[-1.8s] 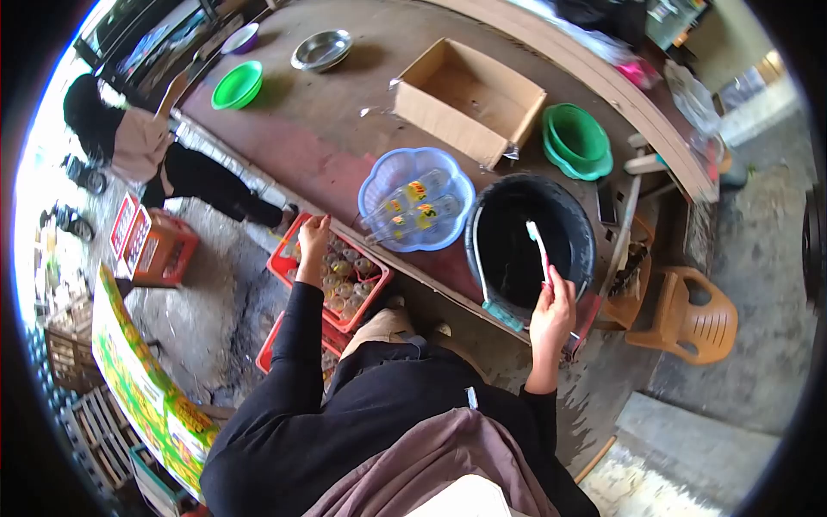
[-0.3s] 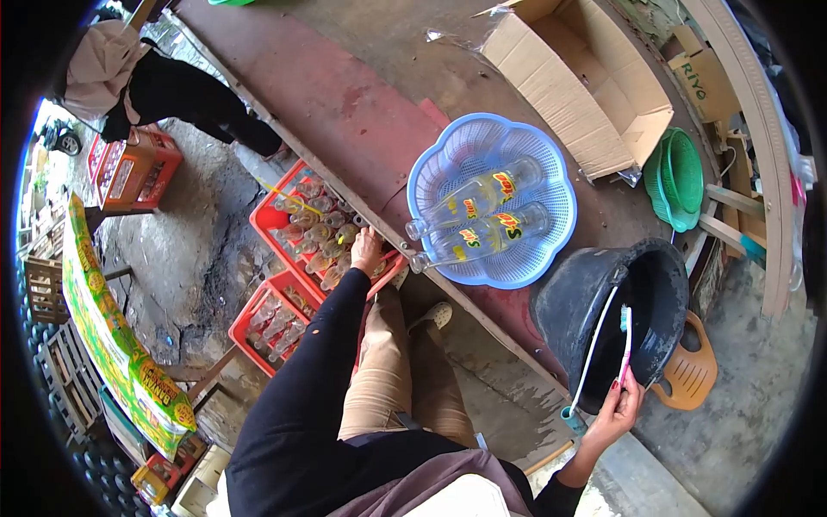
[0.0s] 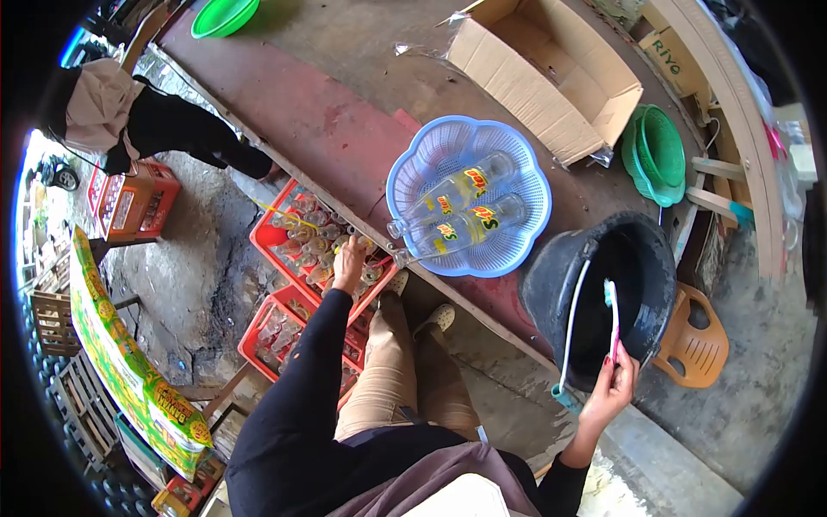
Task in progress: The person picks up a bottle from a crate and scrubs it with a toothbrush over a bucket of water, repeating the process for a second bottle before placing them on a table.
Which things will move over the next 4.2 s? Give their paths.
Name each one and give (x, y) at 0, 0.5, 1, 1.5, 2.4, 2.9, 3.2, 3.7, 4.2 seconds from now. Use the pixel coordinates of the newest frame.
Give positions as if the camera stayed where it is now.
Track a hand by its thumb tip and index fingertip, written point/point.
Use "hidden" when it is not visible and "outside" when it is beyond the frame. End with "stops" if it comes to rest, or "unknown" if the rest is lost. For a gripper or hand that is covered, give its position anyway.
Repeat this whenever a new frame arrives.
pink and white toothbrush: (615, 323) (615, 325) (618, 329) (632, 315) (625, 324) (630, 331) (624, 327) (631, 316) (629, 333)
clear glass bottle with yellow label: (346, 248) (346, 303) outside (654, 385) (608, 291) (618, 298) (618, 300) (616, 305) (612, 320)
left hand: (363, 247)/(356, 239) (321, 290)/(303, 288) outside (694, 350)/(675, 337) (595, 286)/(600, 271) (595, 295)/(601, 281) (593, 301)/(602, 288) (598, 305)/(606, 297) (593, 323)/(602, 316)
right hand: (609, 358)/(619, 340) (610, 356)/(622, 340) (612, 355)/(622, 341) (635, 330)/(635, 321) (617, 351)/(623, 339) (634, 342)/(630, 338) (623, 350)/(624, 338) (635, 330)/(630, 320) (619, 361)/(627, 348)

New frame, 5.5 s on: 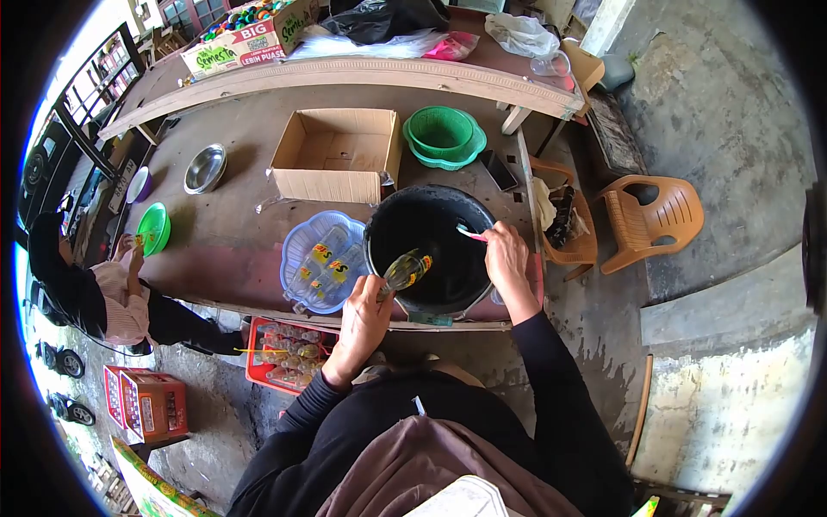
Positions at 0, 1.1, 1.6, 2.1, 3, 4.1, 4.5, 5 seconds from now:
pink and white toothbrush: (477, 237) (531, 241) (621, 392) (551, 271) (425, 248) (406, 267) (411, 260) (416, 255)
clear glass bottle with yellow label: (403, 271) (407, 270) (405, 266) (395, 252) stops
left hand: (391, 290)/(384, 283) (392, 288)/(384, 281) (388, 278)/(379, 271) (379, 259)/(366, 255) (374, 244)/(363, 245) (382, 270)/(381, 266) (377, 258)/(365, 255) (377, 249)/(364, 252)
right hand: (488, 236)/(488, 236) (550, 265)/(547, 253) (620, 392)/(620, 395) (571, 288)/(564, 282) (445, 260)/(442, 252) (431, 276)/(428, 268) stops

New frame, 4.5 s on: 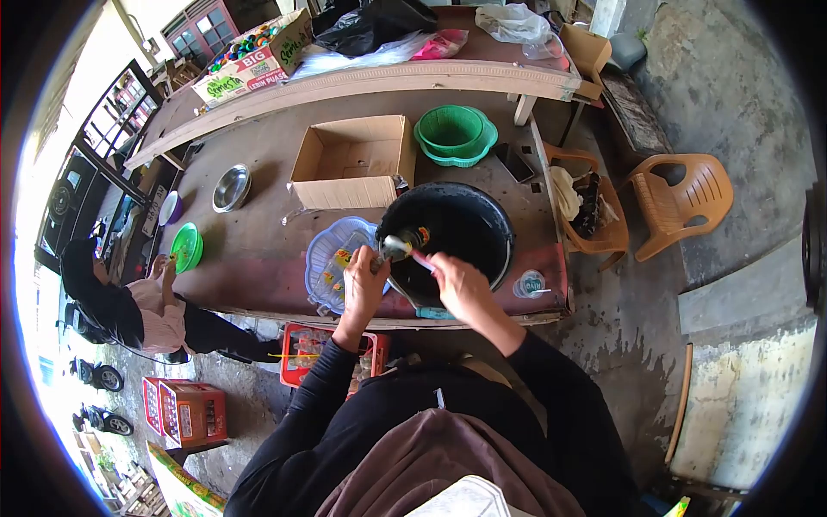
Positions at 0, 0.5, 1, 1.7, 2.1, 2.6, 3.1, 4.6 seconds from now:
pink and white toothbrush: (417, 256) (423, 251) (436, 253) (439, 260) (419, 267) (438, 258) (410, 260) (418, 250)
clear glass bottle with yellow label: (402, 243) (403, 249) (403, 254) (410, 269) (409, 276) (419, 267) (402, 245) (403, 246)
left hand: (386, 257)/(374, 254) (387, 249)/(374, 252) (389, 251)/(375, 258) (396, 260)/(385, 258) (400, 282)/(398, 275) (399, 282)/(397, 277) (386, 268)/(382, 263) (385, 248)/(371, 253)
right hand: (437, 268)/(437, 261) (441, 265)/(439, 258) (453, 268)/(453, 262) (453, 264)/(451, 262) (444, 270)/(435, 267) (458, 266)/(455, 260) (432, 271)/(427, 262) (435, 265)/(437, 258)

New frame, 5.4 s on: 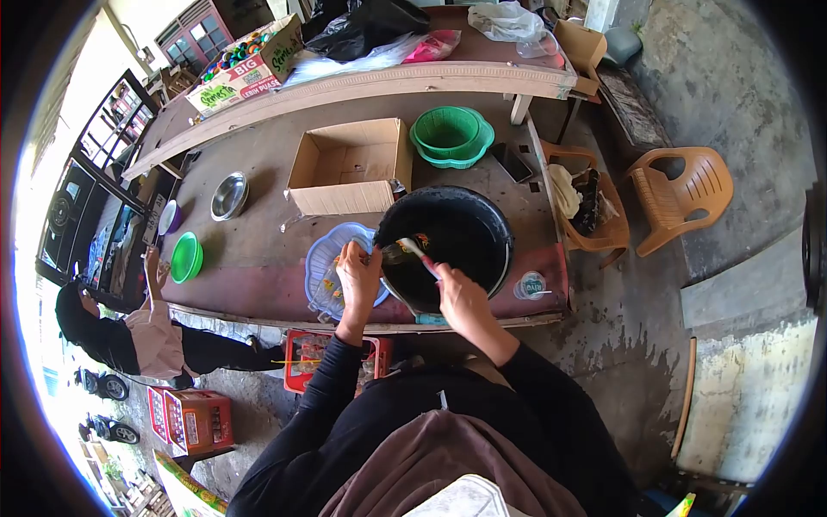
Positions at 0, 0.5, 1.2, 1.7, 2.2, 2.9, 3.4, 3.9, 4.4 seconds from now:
pink and white toothbrush: (425, 260) (440, 261) (418, 261) (409, 267) (422, 261) (406, 287) (439, 258) (419, 275) (437, 259)
clear glass bottle with yellow label: (398, 252) (393, 259) (394, 261) (397, 257) (401, 256) (406, 253) (400, 267) (401, 277) (411, 278)
left hand: (373, 245)/(362, 256) (388, 264)/(384, 249) (389, 256)/(375, 252) (386, 256)/(373, 259) (379, 251)/(369, 263) (366, 262)/(364, 272) (378, 272)/(370, 279) (393, 289)/(381, 284) (406, 306)/(402, 298)
right hand: (441, 281)/(441, 270) (454, 265)/(455, 263) (435, 276)/(436, 270) (425, 284)/(426, 278) (435, 275)/(436, 267) (434, 309)/(423, 294) (455, 274)/(451, 264) (443, 287)/(438, 278) (457, 263)/(452, 257)

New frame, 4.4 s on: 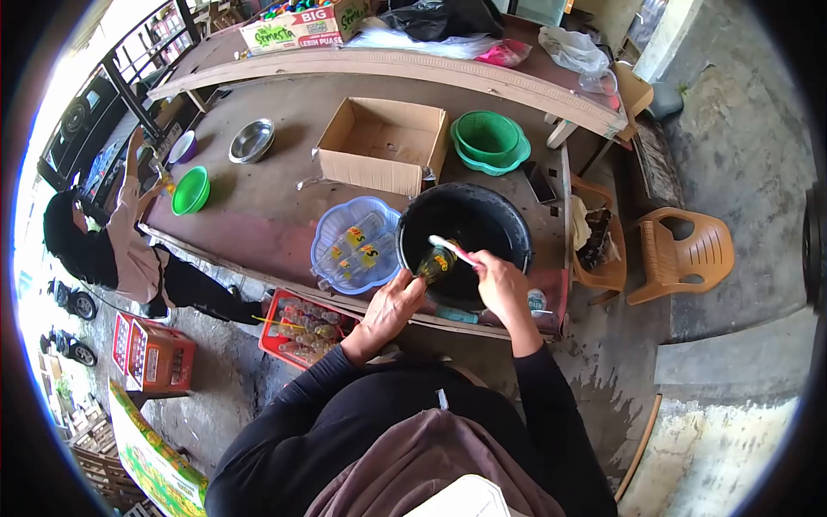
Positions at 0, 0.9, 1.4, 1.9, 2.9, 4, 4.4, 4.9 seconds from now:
pink and white toothbrush: (461, 253) (460, 255) (456, 263) (453, 264) (498, 238) (472, 223) (485, 211) (482, 214)
clear glass bottle with yellow label: (433, 266) (433, 261) (423, 254) (419, 240) (448, 239) stops
left hand: (421, 292)/(420, 283) (410, 251)/(397, 254) (410, 234)/(393, 241) (416, 201)/(394, 205) (459, 236)/(459, 216) (470, 239)/(467, 217) (470, 233)/(466, 212) (469, 232)/(470, 211)
right hand: (480, 263)/(476, 256) (477, 265)/(477, 263) (472, 282)/(472, 274) (469, 276)/(471, 280) (519, 250)/(520, 242) (472, 207)/(481, 212) (506, 186)/(505, 194) (496, 190)/(495, 196)

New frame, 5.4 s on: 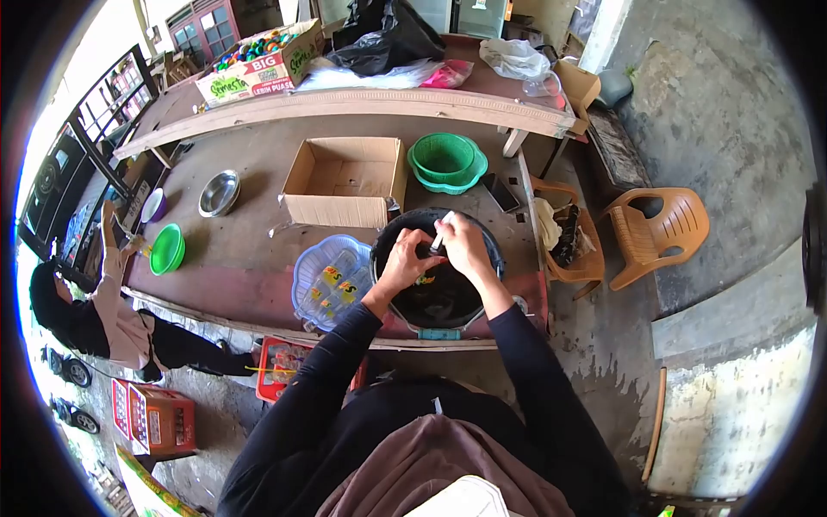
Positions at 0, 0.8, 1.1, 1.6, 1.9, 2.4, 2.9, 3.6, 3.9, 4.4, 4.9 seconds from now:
pink and white toothbrush: (438, 240) (442, 251) (443, 249) (433, 249) (440, 250) (447, 255) (448, 255) (453, 247) (445, 249) (449, 250) (444, 255)
right hand: (440, 217)/(447, 221) (446, 231)/(448, 231) (447, 229)/(449, 233) (433, 235)/(440, 239) (441, 238)/(443, 238) (447, 236)/(450, 239) (448, 241)/(451, 245) (470, 233)/(464, 233) (456, 236)/(452, 237) (458, 234)/(457, 237) (441, 243)/(446, 245)

